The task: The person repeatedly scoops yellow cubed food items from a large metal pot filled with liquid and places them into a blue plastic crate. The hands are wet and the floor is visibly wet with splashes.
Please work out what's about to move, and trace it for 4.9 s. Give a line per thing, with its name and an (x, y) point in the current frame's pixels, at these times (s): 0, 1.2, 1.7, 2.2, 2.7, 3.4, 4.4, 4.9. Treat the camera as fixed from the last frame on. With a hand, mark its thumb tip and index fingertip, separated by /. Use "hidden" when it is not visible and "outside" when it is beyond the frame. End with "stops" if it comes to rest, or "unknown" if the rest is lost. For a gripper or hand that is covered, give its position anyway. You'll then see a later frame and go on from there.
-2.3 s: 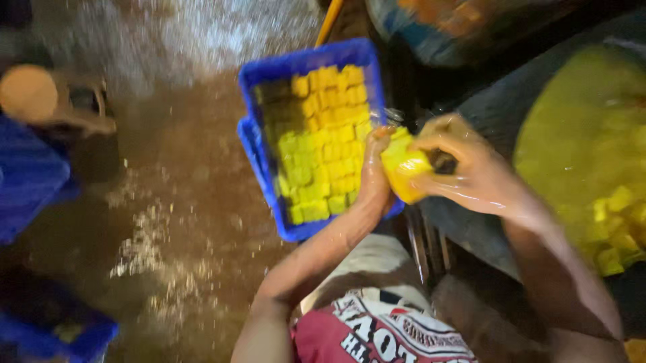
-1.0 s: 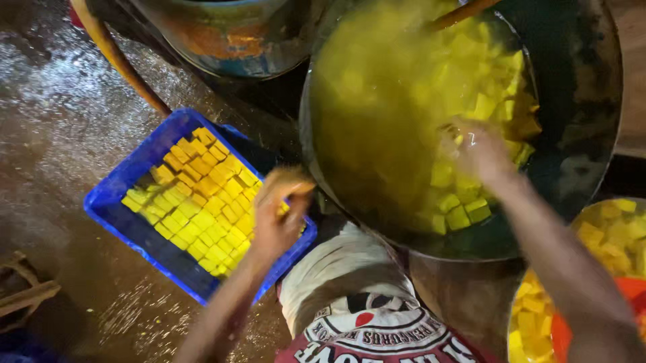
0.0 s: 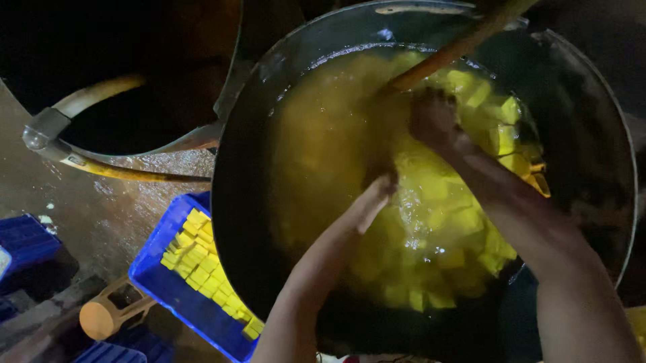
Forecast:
stack of yellow tofu cubes: hidden (283, 241) (179, 321) (213, 302) (258, 295) (232, 335) hidden hidden
left hand: (405, 156)/(397, 154) (250, 233)/(275, 214) (145, 318)/(164, 300) (188, 298)/(202, 281) (242, 278)/(253, 262) (265, 337)/(258, 319) (378, 239)/(384, 223) (365, 177)/(367, 171)
right hand: (400, 121)/(403, 105) (409, 198)/(401, 184) (384, 208)/(384, 195) (326, 218)/(313, 201) (240, 306)/(234, 292) (223, 352)/(220, 340) (450, 150)/(446, 134) (449, 118)/(426, 116)

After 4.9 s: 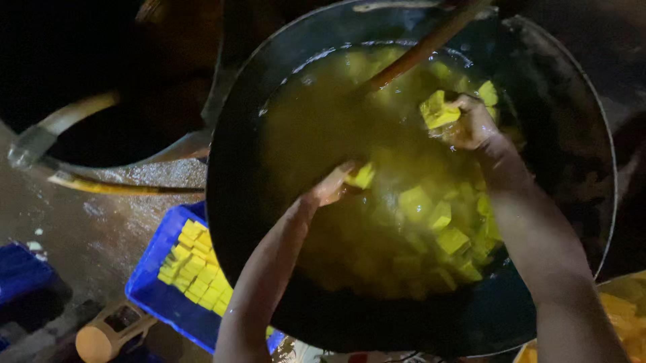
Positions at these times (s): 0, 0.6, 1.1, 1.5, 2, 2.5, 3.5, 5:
stack of yellow tofu cubes: (360, 175) (284, 178) (182, 337) (206, 319) (248, 290) (278, 290) hidden hidden
left hand: (368, 161)/(369, 156) (249, 174)/(276, 161) (139, 337)/(164, 316) (180, 320)/(199, 299) (229, 276)/(242, 255) (283, 293)/(273, 278) (366, 245)/(377, 234) (159, 268)/(182, 252)
right hand: (449, 94)/(424, 95) (395, 206)/(387, 185) (434, 229)/(420, 208) (391, 207)/(372, 197) (236, 299)/(230, 289) (272, 290)/(270, 272) (416, 177)/(413, 151) (391, 170)/(392, 153)

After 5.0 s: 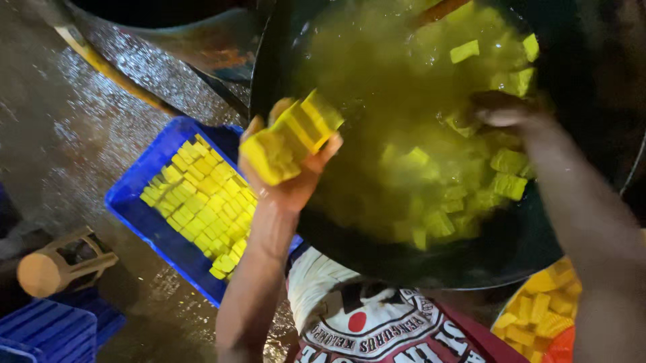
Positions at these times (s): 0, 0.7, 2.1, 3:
stack of yellow tofu cubes: (291, 136) (264, 184) hidden hidden
handful of yellow tofu cubes: (462, 123) (381, 134) hidden hidden
left hand: (253, 120)/(283, 104) (232, 180)/(252, 168) (216, 189)/(192, 168) (425, 125)/(427, 109)
right hand: (449, 108)/(451, 93) (392, 135)/(371, 115) (404, 138)/(406, 118) (479, 31)/(477, 11)

